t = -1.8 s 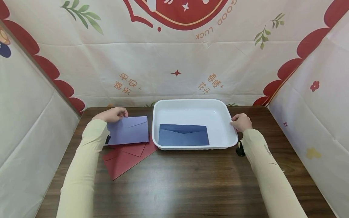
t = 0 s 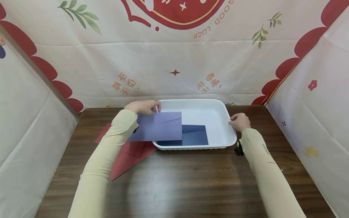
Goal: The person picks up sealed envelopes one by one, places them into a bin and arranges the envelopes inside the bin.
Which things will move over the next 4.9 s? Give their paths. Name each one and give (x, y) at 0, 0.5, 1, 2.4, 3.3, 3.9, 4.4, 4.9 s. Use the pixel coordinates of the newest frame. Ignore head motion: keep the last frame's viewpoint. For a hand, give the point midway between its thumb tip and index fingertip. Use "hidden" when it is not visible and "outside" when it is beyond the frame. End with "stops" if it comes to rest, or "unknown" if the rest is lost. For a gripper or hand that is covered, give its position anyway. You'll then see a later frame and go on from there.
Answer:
lavender envelope: (156, 127) (166, 126) (176, 127) (184, 129) (184, 133) stops
left hand: (162, 112) (171, 111) (182, 112) (189, 116) (189, 120) stops

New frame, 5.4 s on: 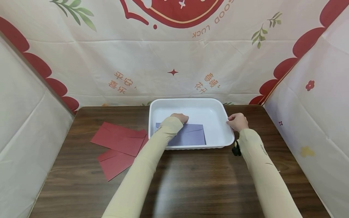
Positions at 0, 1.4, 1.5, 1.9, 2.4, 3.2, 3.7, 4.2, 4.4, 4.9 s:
left hand: (189, 124) (146, 125) (141, 129) (132, 139) (131, 143) (131, 141) (132, 140) (130, 131) stops

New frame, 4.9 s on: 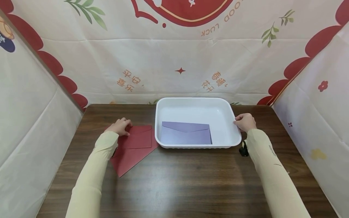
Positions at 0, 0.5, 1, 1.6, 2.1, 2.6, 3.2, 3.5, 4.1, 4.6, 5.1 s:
red envelope: (127, 137) (127, 137) (128, 138) (127, 138) (127, 138) (127, 137) (129, 129) (131, 126) (148, 124) (163, 123) (175, 124)
left hand: (136, 131) (136, 131) (136, 132) (133, 131) (131, 127) (129, 123) (131, 115) (132, 111) (151, 109) (167, 109) (179, 109)

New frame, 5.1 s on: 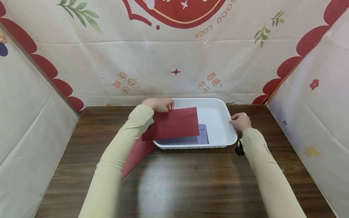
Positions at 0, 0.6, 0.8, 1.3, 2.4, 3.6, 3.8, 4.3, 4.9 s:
red envelope: (171, 124) (180, 125) (184, 124) (184, 127) (184, 133) stops
left hand: (175, 110) (184, 110) (188, 110) (189, 112) (189, 120) (190, 121) stops

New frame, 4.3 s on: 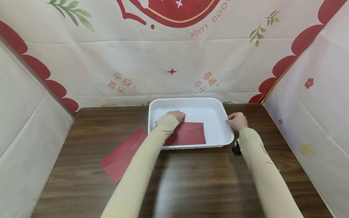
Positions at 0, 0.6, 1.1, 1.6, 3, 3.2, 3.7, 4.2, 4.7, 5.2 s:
red envelope: (125, 153) (125, 153) (125, 153) (125, 153) (121, 150) (121, 147) (119, 143) (121, 140) (122, 139) (124, 139)
left hand: (186, 122) (187, 123) (184, 122) (166, 120) (141, 145) (139, 144) (138, 140) (137, 139) (136, 130) (136, 131)

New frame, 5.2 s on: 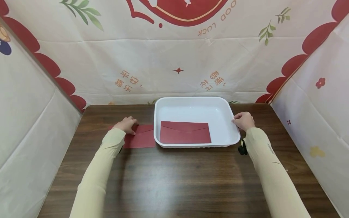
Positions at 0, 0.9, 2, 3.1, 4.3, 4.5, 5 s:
red envelope: (132, 136) (132, 136) (131, 138) (127, 135) (135, 124) (143, 123) (158, 123)
left hand: (142, 129) (141, 130) (138, 129) (131, 122) (137, 108) (146, 108) (162, 108)

